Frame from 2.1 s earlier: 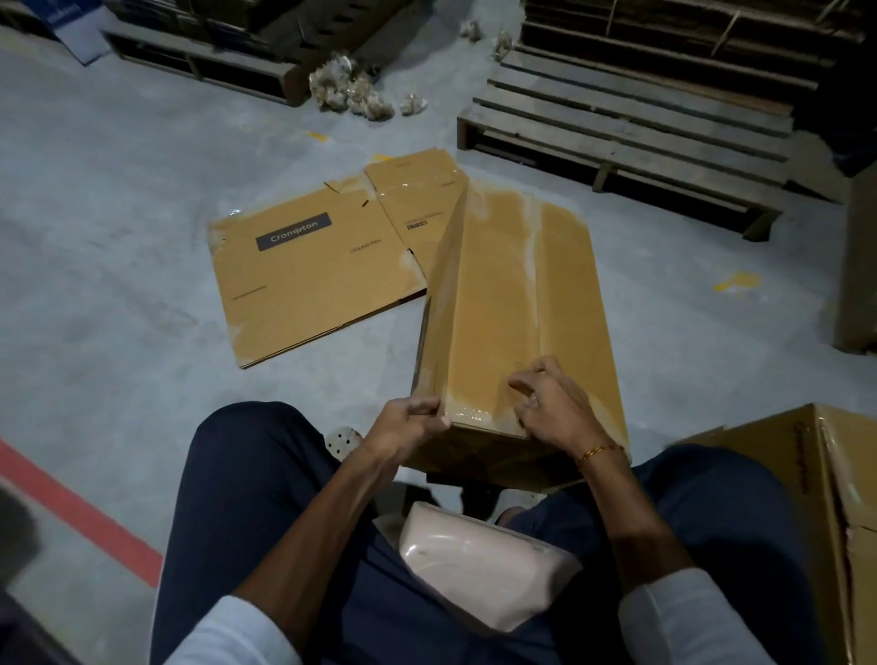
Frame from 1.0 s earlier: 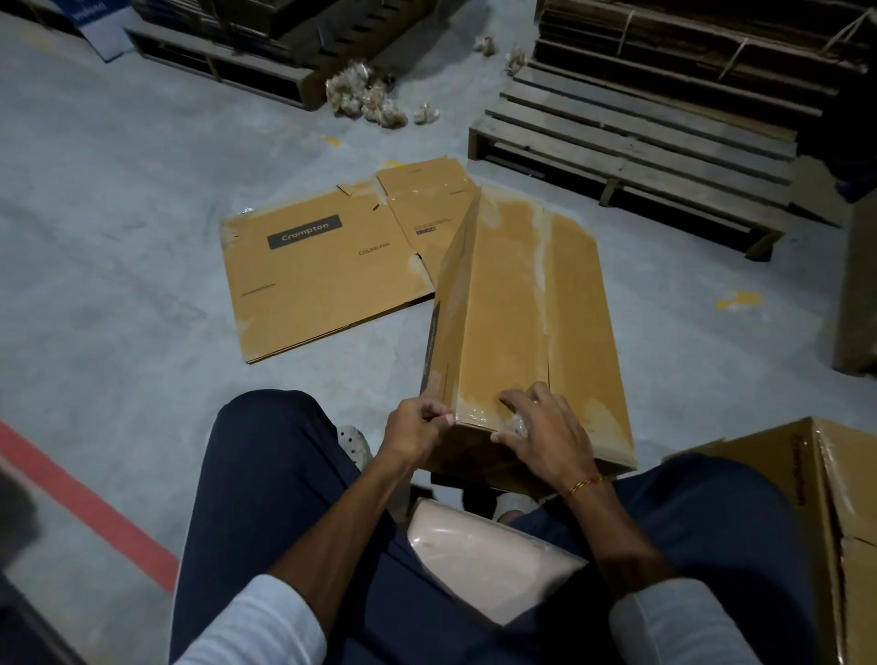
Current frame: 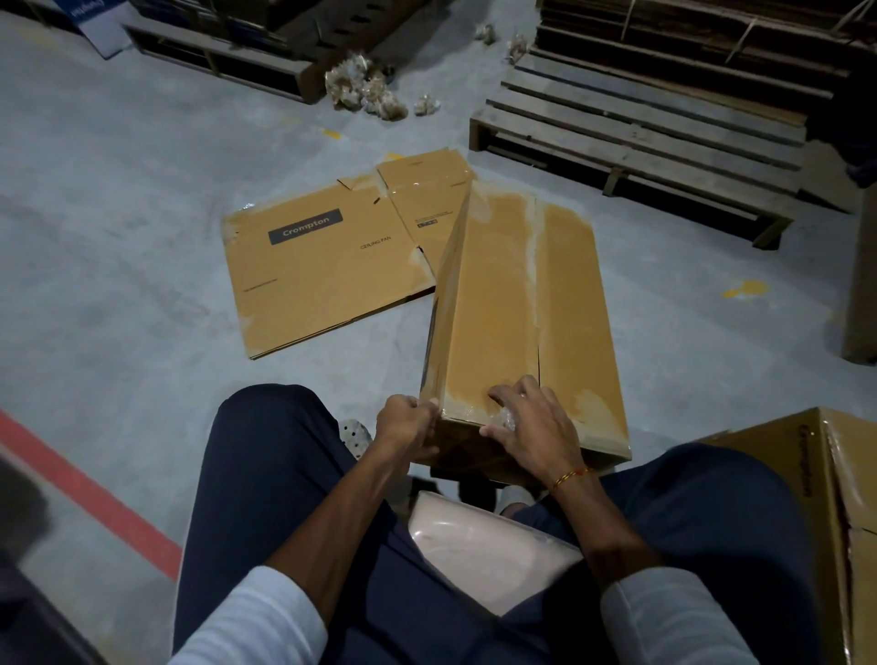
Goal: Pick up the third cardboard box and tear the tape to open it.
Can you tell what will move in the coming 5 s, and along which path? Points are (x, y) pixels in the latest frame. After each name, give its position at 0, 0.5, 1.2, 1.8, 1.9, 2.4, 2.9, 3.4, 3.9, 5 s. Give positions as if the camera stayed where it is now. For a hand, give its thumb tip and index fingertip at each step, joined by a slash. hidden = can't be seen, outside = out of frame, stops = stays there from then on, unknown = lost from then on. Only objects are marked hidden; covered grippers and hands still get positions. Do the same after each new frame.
brown Crompton cardboard box: (526, 329) (525, 330) (524, 330) (521, 331) (519, 331) (516, 334) (510, 326) (501, 324) (479, 328) (496, 311)
crumpled wad of clear tape: (506, 418) (502, 420) (505, 418) (493, 418) (489, 417) (485, 418) (505, 402) (527, 405) (559, 413) (609, 420)
left hand: (431, 402)/(434, 416) (429, 416)/(429, 419) (401, 389)/(411, 392) (419, 426)/(424, 424) (415, 427)/(419, 430) (431, 410)/(439, 411) (446, 387)/(434, 324) (439, 397)/(444, 361) (398, 423)/(408, 381) (452, 452)/(430, 427)
right hand: (481, 427)/(490, 390) (478, 427)/(487, 393) (480, 427)/(489, 393) (470, 427)/(479, 393) (466, 427)/(475, 394) (464, 436)/(463, 387) (505, 365)/(494, 381) (536, 365)/(523, 383) (530, 406)/(552, 421) (618, 411)/(614, 397)

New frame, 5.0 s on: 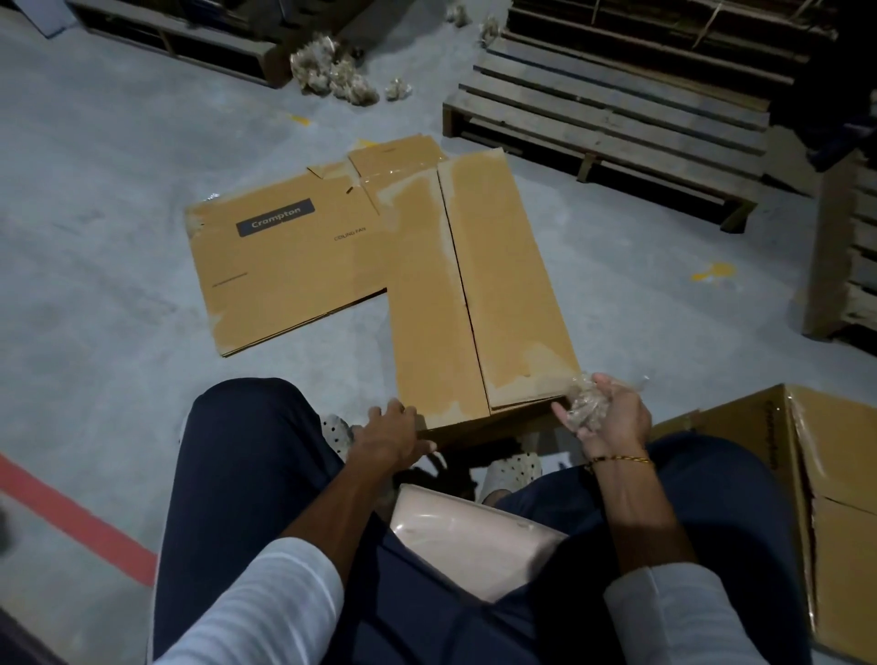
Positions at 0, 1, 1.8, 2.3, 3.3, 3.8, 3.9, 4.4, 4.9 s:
brown Crompton cardboard box: (473, 299) (437, 296) (409, 296) (410, 296) (467, 303) (482, 315) (484, 314) (497, 322) (484, 308)
crumpled wad of clear tape: (586, 404) (516, 398) (493, 373) (469, 370) (608, 384) (699, 393) (694, 400) (671, 382) (651, 367)
left hand: (432, 443)/(410, 419) (426, 424)/(421, 379) (383, 383)/(362, 356) (414, 350)/(405, 354) (459, 370)/(452, 363) (489, 392)/(486, 419) (488, 402)/(475, 430) (502, 458)/(482, 406) (458, 413)/(435, 367)
right hand: (595, 395)/(590, 381) (492, 380)/(490, 361) (463, 339)/(479, 392) (458, 350)/(458, 315) (599, 303)/(601, 296) (635, 372)/(632, 379) (626, 363)/(617, 370) (622, 344)/(628, 315) (592, 318)/(628, 313)

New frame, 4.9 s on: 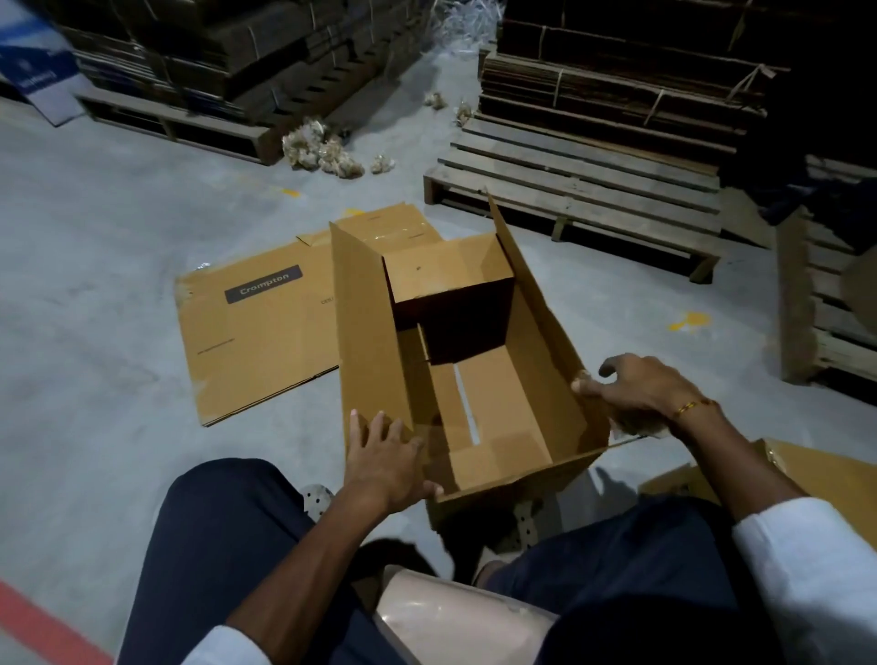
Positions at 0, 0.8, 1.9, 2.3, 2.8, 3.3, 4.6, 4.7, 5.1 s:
brown Crompton cardboard box: (466, 373) (446, 361) (406, 358) (409, 361) (412, 358) (418, 360) (458, 314) (467, 301) (479, 325)
crumpled wad of clear tape: (633, 428) (579, 445) (508, 453) hidden hidden hidden (649, 270) (661, 231) (643, 268)
left hand: (443, 483)/(420, 434) (333, 316)/(350, 282) (427, 444)/(455, 416) (330, 437)/(337, 431) (451, 423)/(481, 402) (447, 419)/(432, 424) (388, 371)/(380, 366) (391, 367)/(378, 360) (419, 371)/(428, 351)
right hand: (571, 381)/(606, 373) (562, 402)/(563, 422) (499, 409)/(489, 412) (522, 329)/(522, 333) (521, 349)/(521, 348) (510, 404)/(507, 395) (670, 229)/(643, 216) (685, 184)/(656, 168) (579, 214)/(563, 177)

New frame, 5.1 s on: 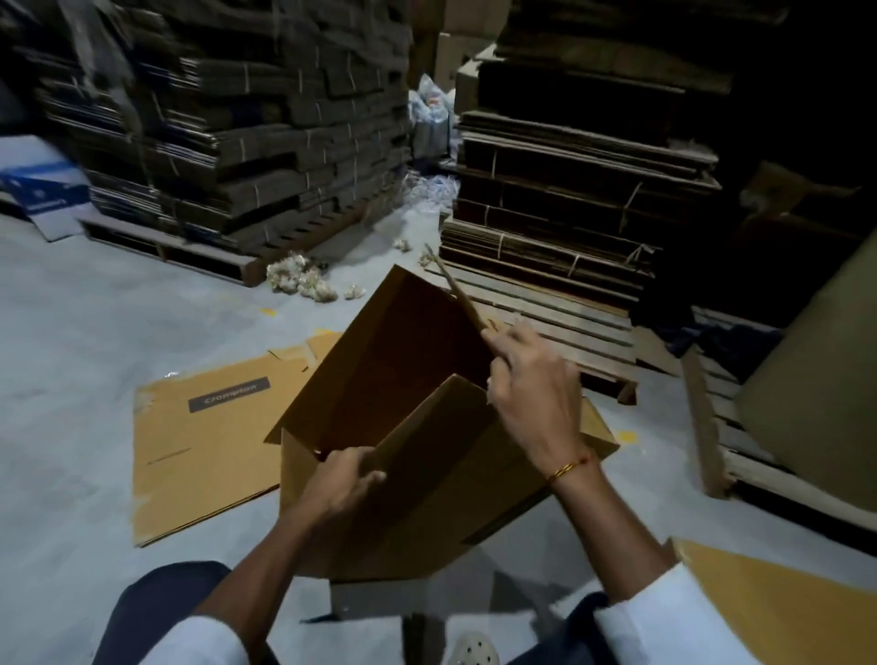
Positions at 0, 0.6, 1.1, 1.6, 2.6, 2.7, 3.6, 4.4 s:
brown Crompton cardboard box: (432, 432) (368, 462) (350, 460) (365, 456) (398, 480) (396, 486) (401, 481) (432, 470)
crumpled wad of clear tape: (553, 391) (538, 432) (525, 467) hidden hidden (397, 568) hidden hidden
left hand: (382, 473)/(390, 456) (259, 359)/(271, 356) (204, 432)/(197, 410) (377, 481)/(389, 431) (393, 445)/(345, 415) (388, 450)/(345, 415) (353, 506)/(352, 424) (324, 460)/(361, 400)
right hand: (497, 356)/(487, 332) (244, 437)/(228, 408) (495, 429)/(482, 407) (504, 438)/(513, 432) (383, 501)/(388, 483) (377, 510)/(384, 527) (542, 460)/(577, 430) (622, 461)/(609, 457)

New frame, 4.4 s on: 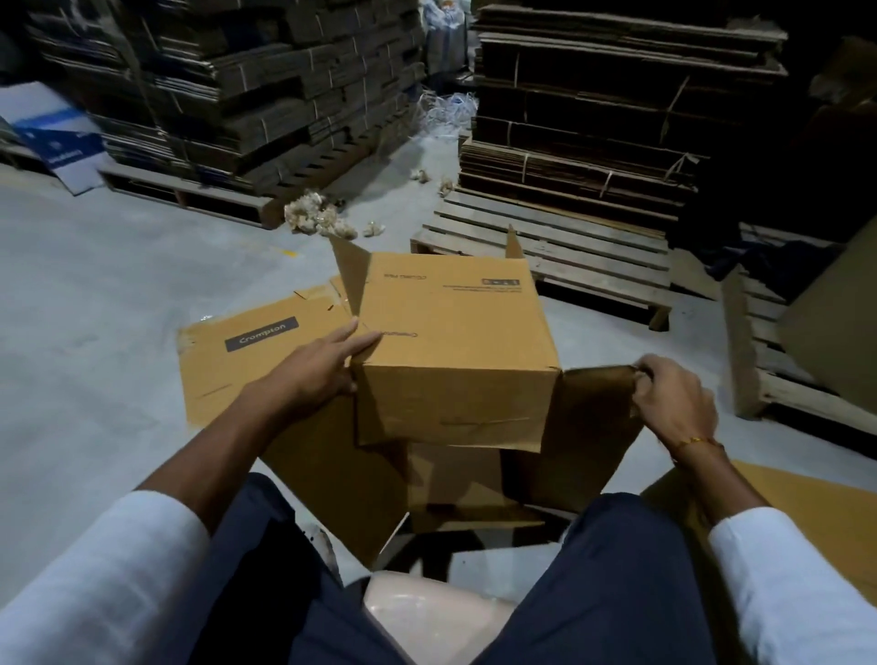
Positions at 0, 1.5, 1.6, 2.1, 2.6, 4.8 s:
brown Crompton cardboard box: (452, 391) (432, 407) (431, 409) (436, 411) (372, 421) (302, 287)
crumpled wad of clear tape: hidden (602, 435) (600, 435) (601, 446) hidden (491, 489)
left hand: (347, 384)/(379, 327) (469, 457)/(453, 457) (456, 440)/(442, 455) (412, 452)/(407, 455) (227, 376)/(261, 417) unknown
right hand: (647, 378)/(633, 375) (596, 396)/(594, 403) (594, 395)/(591, 402) (588, 401)/(590, 411) (520, 426)/(522, 435) (501, 429)/(453, 463)

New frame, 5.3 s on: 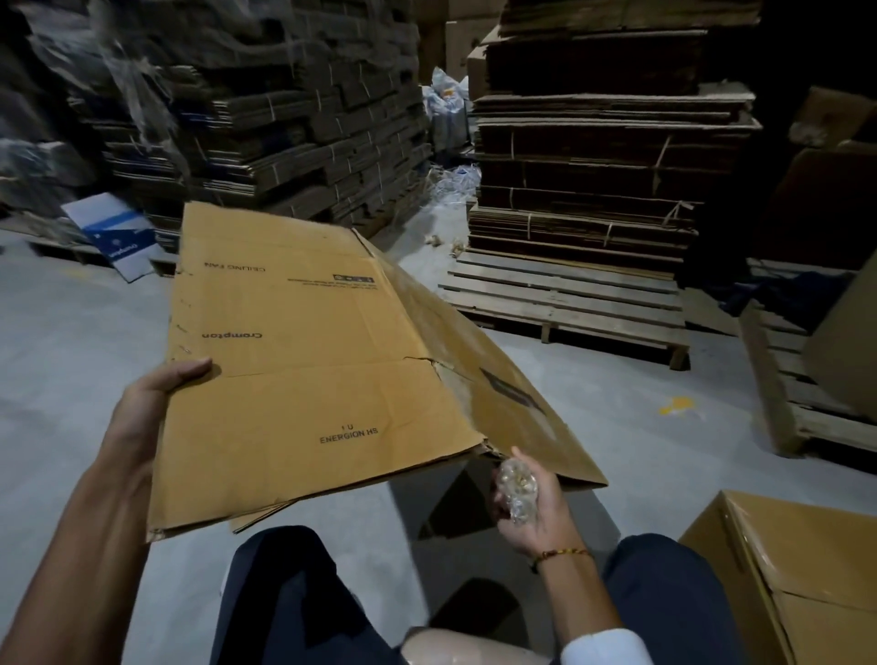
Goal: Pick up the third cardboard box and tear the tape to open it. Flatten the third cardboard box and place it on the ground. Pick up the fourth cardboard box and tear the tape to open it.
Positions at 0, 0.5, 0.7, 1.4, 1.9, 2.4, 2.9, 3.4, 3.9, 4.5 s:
brown Crompton cardboard box: (363, 377) (410, 411) (410, 414) (326, 335) (324, 394) (335, 408) (350, 399) stops
crumpled wad of clear tape: (517, 488) (523, 465) (496, 444) (372, 345) (360, 437) (379, 468) (390, 493) (426, 433) (474, 425) (607, 441)
right hand: (505, 449)/(503, 464) (515, 440)/(507, 446) (490, 422)/(488, 426) (368, 331)/(369, 330) (357, 425)/(358, 428) (370, 448)/(378, 459) (389, 481)/(379, 476) (432, 413)/(431, 412) (481, 422)/(489, 422) (606, 446)/(621, 404)

